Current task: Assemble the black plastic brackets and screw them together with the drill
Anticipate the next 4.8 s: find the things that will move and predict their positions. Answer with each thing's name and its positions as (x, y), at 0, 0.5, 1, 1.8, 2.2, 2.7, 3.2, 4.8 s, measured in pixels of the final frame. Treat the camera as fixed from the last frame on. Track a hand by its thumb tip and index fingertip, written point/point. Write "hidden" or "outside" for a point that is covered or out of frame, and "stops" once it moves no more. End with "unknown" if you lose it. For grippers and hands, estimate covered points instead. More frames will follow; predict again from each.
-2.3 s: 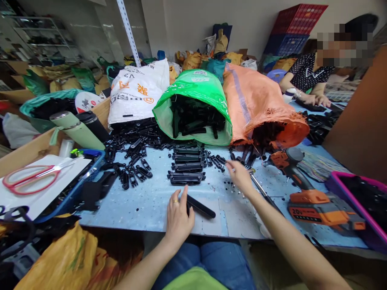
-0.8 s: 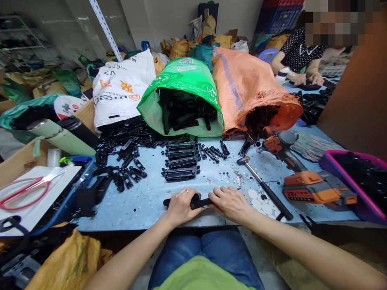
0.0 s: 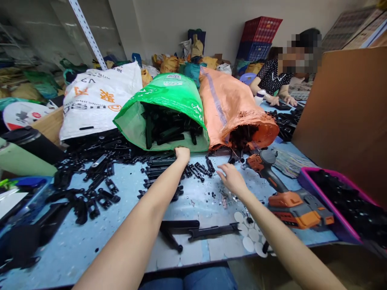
black plastic bracket with hinged arm: (180, 227) (180, 227) (178, 228) (178, 228) (186, 222) (173, 217) (159, 211) (155, 229)
black plastic forked bar: (213, 231) (213, 231) (213, 231) (212, 230) (207, 225) hidden hidden hidden
left hand: (193, 154)/(190, 150) (173, 171)/(174, 171) (158, 223)/(158, 229) (159, 229)/(165, 220) (190, 236)/(185, 220) outside/(188, 274) (182, 223)/(175, 199) (181, 185)/(174, 172)
right hand: (218, 172)/(217, 168) (218, 169)/(219, 166) (199, 213)/(197, 209) (199, 234)/(193, 227) (203, 238)/(211, 224) (193, 244)/(182, 228) (213, 220)/(213, 214) (264, 177)/(277, 170)

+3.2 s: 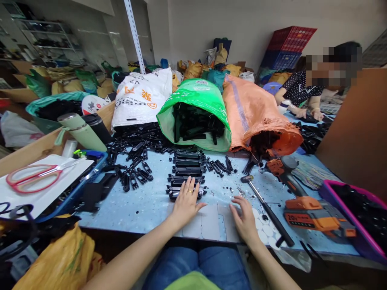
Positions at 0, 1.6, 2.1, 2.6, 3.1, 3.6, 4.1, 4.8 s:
orange and grey cordless drill: (293, 184) (297, 188) (260, 171) (228, 156) (200, 143) (196, 146) (192, 154) (188, 168)
black plastic bracket with hinged arm: (186, 193) (182, 206) stops
left hand: (206, 204)/(200, 185) (205, 175)/(197, 164) stops
right hand: (232, 207)/(232, 203) (283, 179)/(297, 175) unknown

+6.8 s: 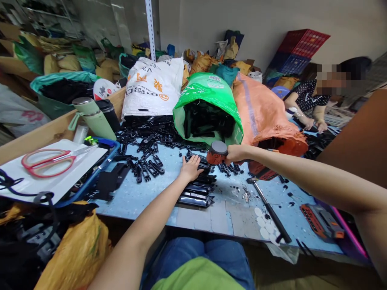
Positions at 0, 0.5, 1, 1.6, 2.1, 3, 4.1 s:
orange and grey cordless drill: (237, 157) (243, 167) (245, 181) (243, 196) (291, 211) (307, 197) (307, 197)
left hand: (204, 169)/(202, 159) (213, 192)/(205, 175) (212, 211)/(205, 184) (210, 208)/(206, 186) (212, 209)/(209, 188) (181, 195)/(179, 198) (177, 212)/(171, 200)
right hand: (229, 165)/(232, 165) (232, 176)/(233, 175) (233, 190)/(234, 186) (234, 202)/(234, 196) (263, 202)/(259, 192) (245, 169)/(248, 166) (198, 179)/(193, 167)

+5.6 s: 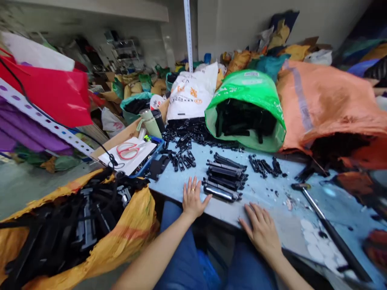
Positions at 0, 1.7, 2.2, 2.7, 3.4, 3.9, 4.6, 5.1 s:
yellow woven sack of black parts: (79, 234) (83, 229) (108, 238) (98, 236) (90, 240) (99, 233) (98, 231) (87, 229)
left hand: (209, 197)/(200, 182) (34, 199)/(56, 193) unknown
right hand: (241, 223)/(245, 207) (126, 197)/(124, 198) (128, 188)/(133, 182) (122, 192)/(124, 185) (38, 204)/(48, 204) (101, 260)/(103, 251) (98, 248)/(92, 258) (93, 236)/(86, 246)

